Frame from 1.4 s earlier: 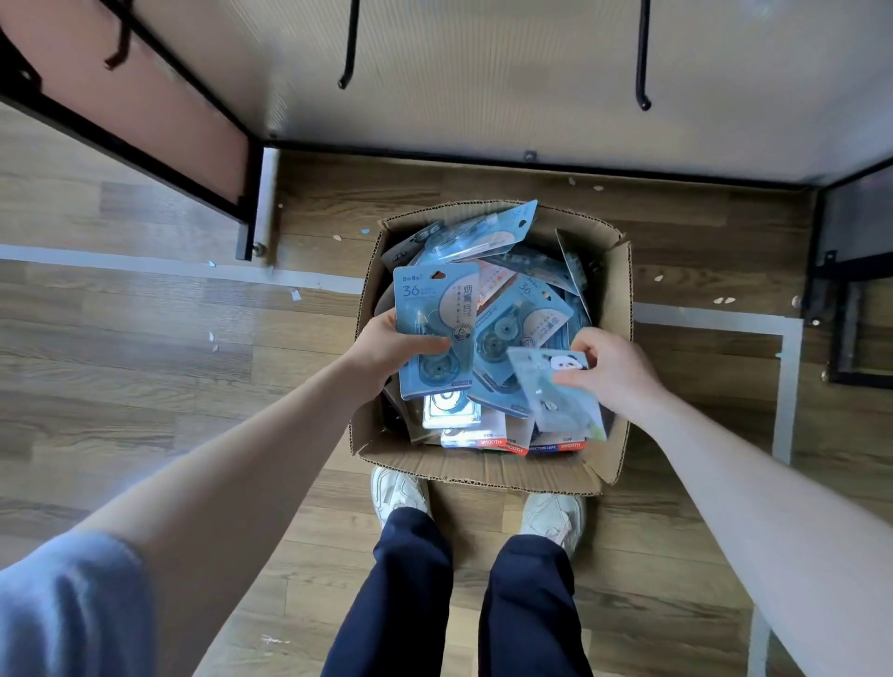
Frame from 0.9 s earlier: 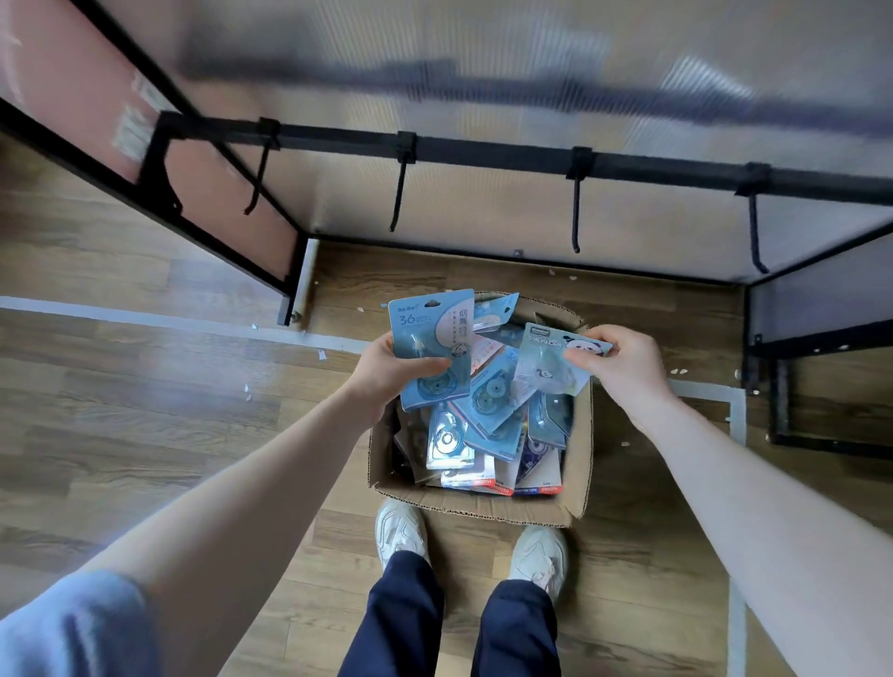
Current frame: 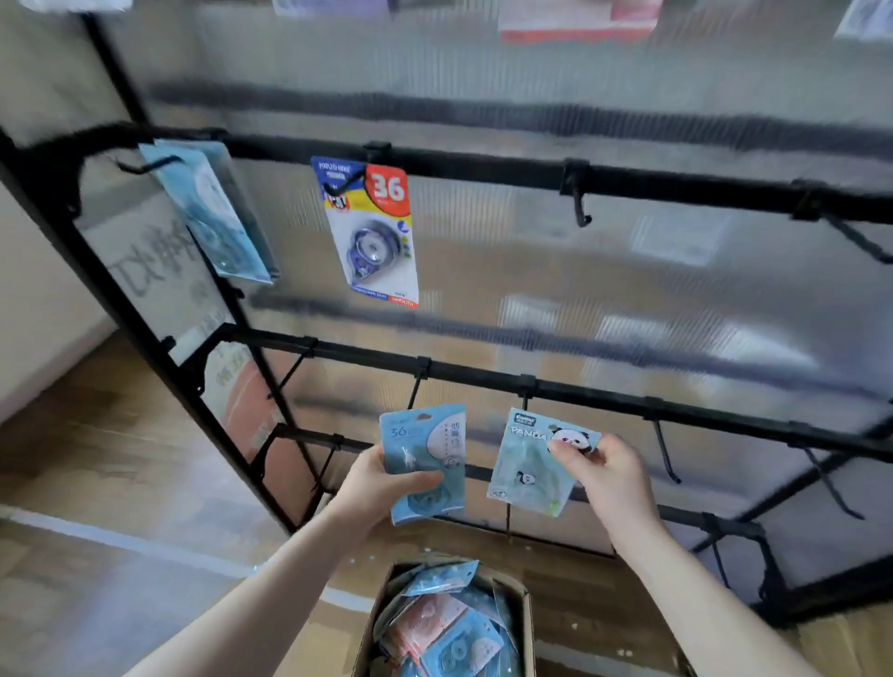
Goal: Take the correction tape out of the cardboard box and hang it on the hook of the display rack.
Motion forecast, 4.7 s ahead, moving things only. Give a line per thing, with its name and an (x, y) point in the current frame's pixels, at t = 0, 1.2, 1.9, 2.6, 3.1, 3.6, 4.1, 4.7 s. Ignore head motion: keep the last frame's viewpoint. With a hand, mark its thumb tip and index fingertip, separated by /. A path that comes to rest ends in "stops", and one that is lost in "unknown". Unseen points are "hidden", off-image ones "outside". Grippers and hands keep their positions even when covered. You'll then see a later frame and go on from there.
blue correction tape pack: (424, 462) (516, 216) (642, 56) (626, 45) (610, 68) (558, 78) (373, 166) (127, 249)
green panda correction tape pack: (540, 462) (711, 235) outside outside outside outside outside outside
left hand: (436, 480)/(432, 455) (542, 237)/(520, 201) (678, 80)/(676, 27) (668, 66)/(650, 28) (646, 87)/(632, 43) (589, 105)/(583, 53) (401, 190)/(388, 145) (139, 257)/(140, 227)
right hand: (552, 440)/(562, 444) (873, 79)/outside outside unknown

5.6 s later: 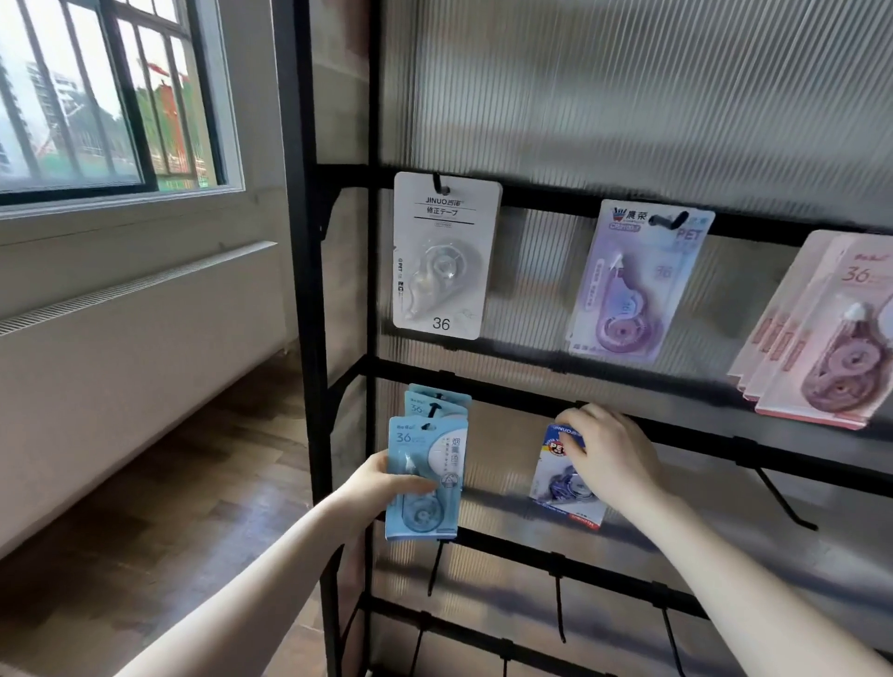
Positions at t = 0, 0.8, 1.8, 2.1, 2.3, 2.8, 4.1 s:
blue correction tape pack: (426, 476) (424, 452) (427, 453) (427, 453) (427, 453) (427, 453) hidden
left hand: (440, 491)/(433, 466) (429, 467)/(426, 445) (430, 508)/(408, 461) (477, 615)/(449, 546) outside/(496, 629) outside outside
right hand: (566, 430)/(558, 421) (569, 439)/(565, 432) (613, 524)/(634, 478) (668, 626)/(680, 572) outside/(721, 669) outside outside

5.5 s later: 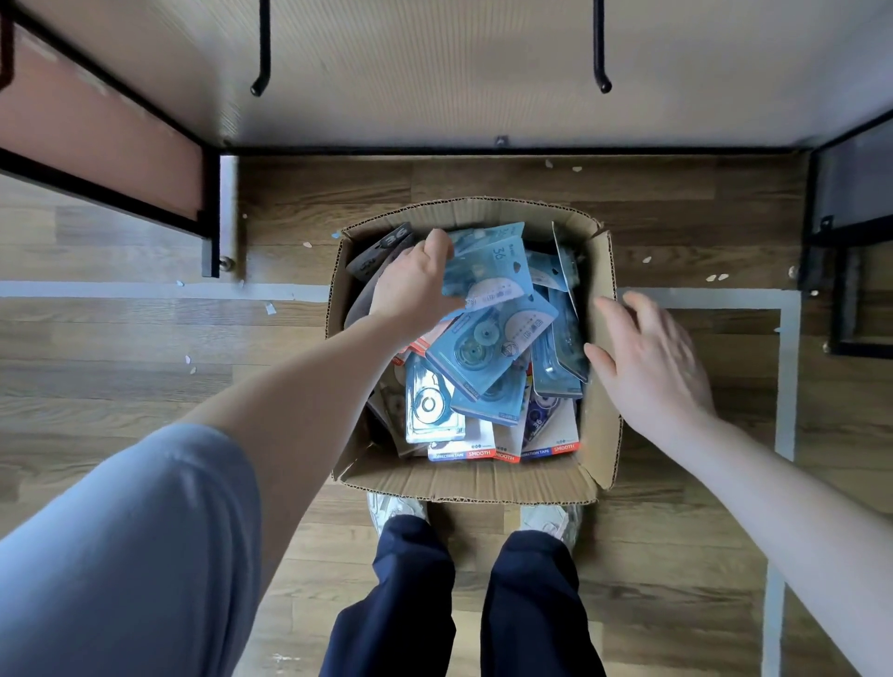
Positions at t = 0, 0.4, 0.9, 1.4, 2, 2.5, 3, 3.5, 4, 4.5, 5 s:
blue correction tape pack: (481, 269) (438, 285) (404, 306) (386, 316) (381, 312) (346, 268) hidden hidden hidden hidden hidden
blue correction tape pack: (491, 339) (491, 339) (491, 339) (488, 336) (483, 336) (523, 281) hidden hidden hidden hidden hidden
left hand: (465, 296)/(441, 253) (439, 309)/(420, 293) (418, 320)/(399, 296) (399, 330)/(378, 311) (395, 327)/(378, 305) (373, 295)/(350, 269) (168, 185)/(93, 94) unknown
right hand: (594, 346)/(605, 302) (565, 339)/(580, 309) (521, 329)/(555, 333) (493, 320)/(551, 330) (493, 328)/(516, 312) (532, 270)/(544, 246) outside unknown

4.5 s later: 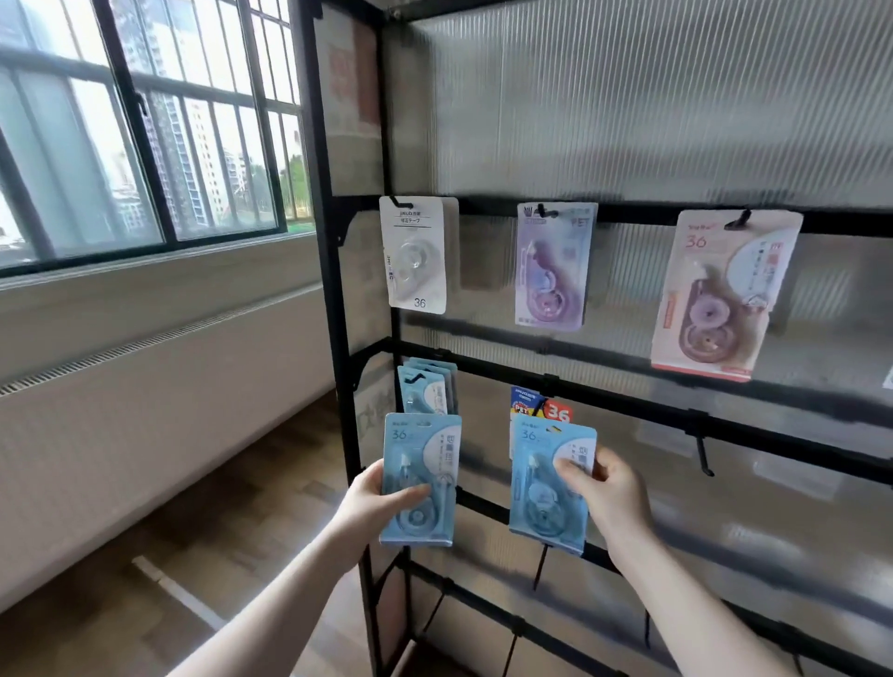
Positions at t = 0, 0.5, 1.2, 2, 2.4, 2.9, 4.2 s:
blue correction tape pack: (420, 479) (401, 427) (403, 427) (418, 408) stops
blue correction tape pack: (551, 483) (505, 444) (509, 450) (527, 456) (547, 460) (639, 485) (697, 529)
left hand: (428, 491)/(420, 470) (405, 438)/(402, 421) (408, 427)/(403, 421) (413, 412)/(404, 403) (405, 412)/(385, 381) (454, 441)/(439, 395) (541, 493)/(529, 453)
right hand: (556, 460)/(563, 459) (514, 427)/(518, 419) (522, 432)/(527, 426) (540, 438)/(547, 435) (558, 439)/(566, 436) (645, 460)/(655, 458) (708, 488)/(713, 512)

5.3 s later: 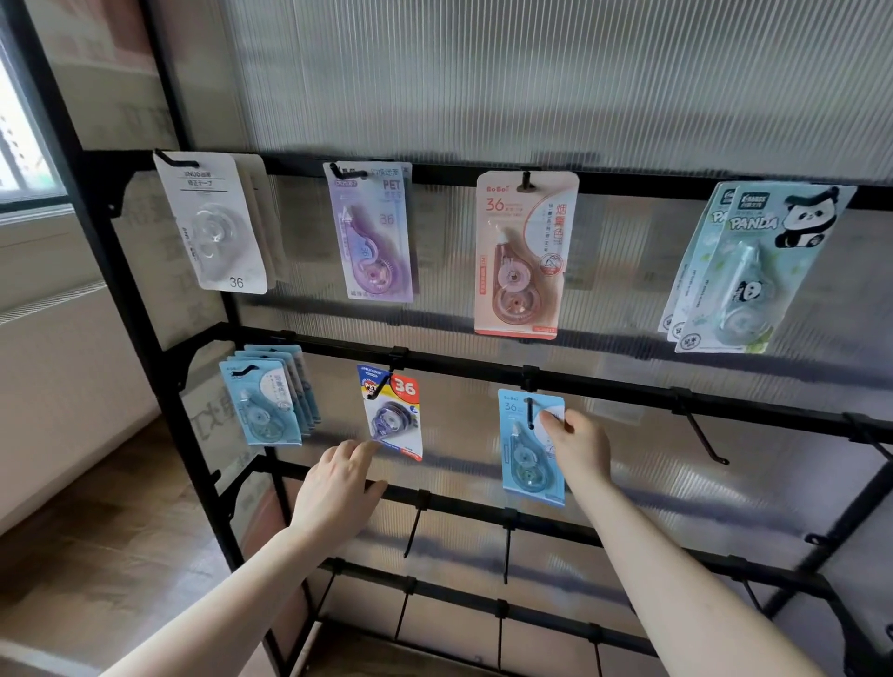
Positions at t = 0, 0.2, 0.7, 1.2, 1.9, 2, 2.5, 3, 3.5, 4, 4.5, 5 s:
left hand: (385, 470)/(380, 432) (382, 472)/(377, 434) (387, 480)/(380, 442) (404, 571)/(395, 521) outside outside outside outside outside outside outside outside
right hand: (545, 413)/(548, 434) (545, 408)/(546, 426) (579, 429)/(582, 432) (579, 533)/(589, 510) outside outside outside outside outside outside outside outside

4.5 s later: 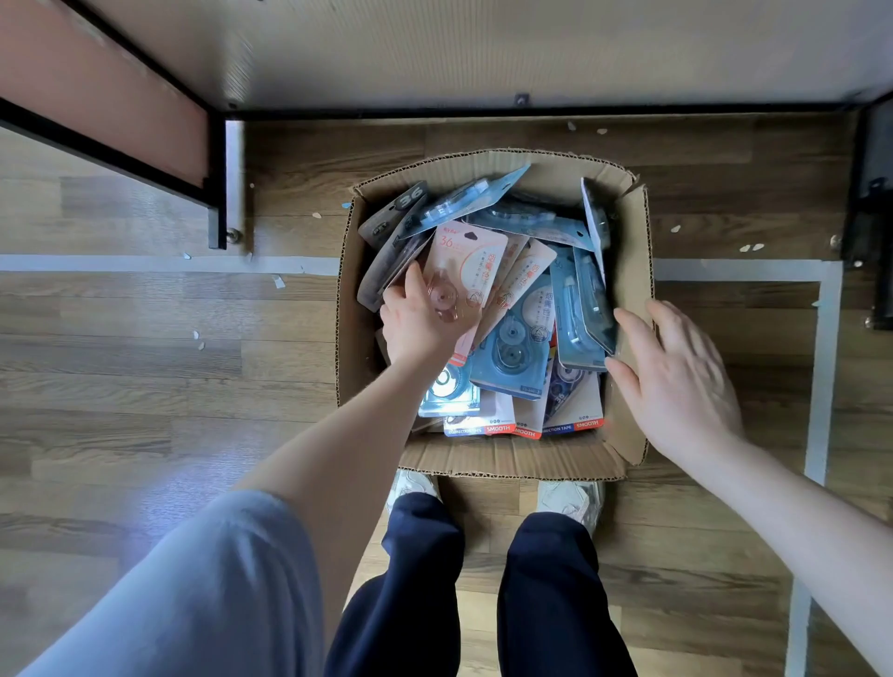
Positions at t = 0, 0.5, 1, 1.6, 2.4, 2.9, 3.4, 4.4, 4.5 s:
pink correction tape pack: (458, 286) (455, 298) (449, 307) (446, 323) (438, 327) (437, 331) (436, 331) (420, 338) (419, 337)
teal correction tape pack: (594, 226) (594, 226) (594, 226) (595, 220) (580, 235) (580, 231) (577, 221) (550, 280) (549, 278)
left hand: (477, 304)/(417, 271) (477, 339)/(428, 316) (471, 341)/(424, 316) (462, 355)/(423, 328) (458, 359)/(420, 328) (458, 359)/(420, 331) (456, 359)/(418, 329) (438, 370)/(406, 331) (435, 369)/(404, 330)
right hand: (617, 365)/(629, 318) (601, 335)/(626, 281) (597, 278)/(605, 219) (619, 265)/(607, 257) (596, 272)/(574, 214) (574, 276)/(574, 201) (593, 245)/(575, 208) (564, 325)/(543, 268) (566, 311)/(540, 264)

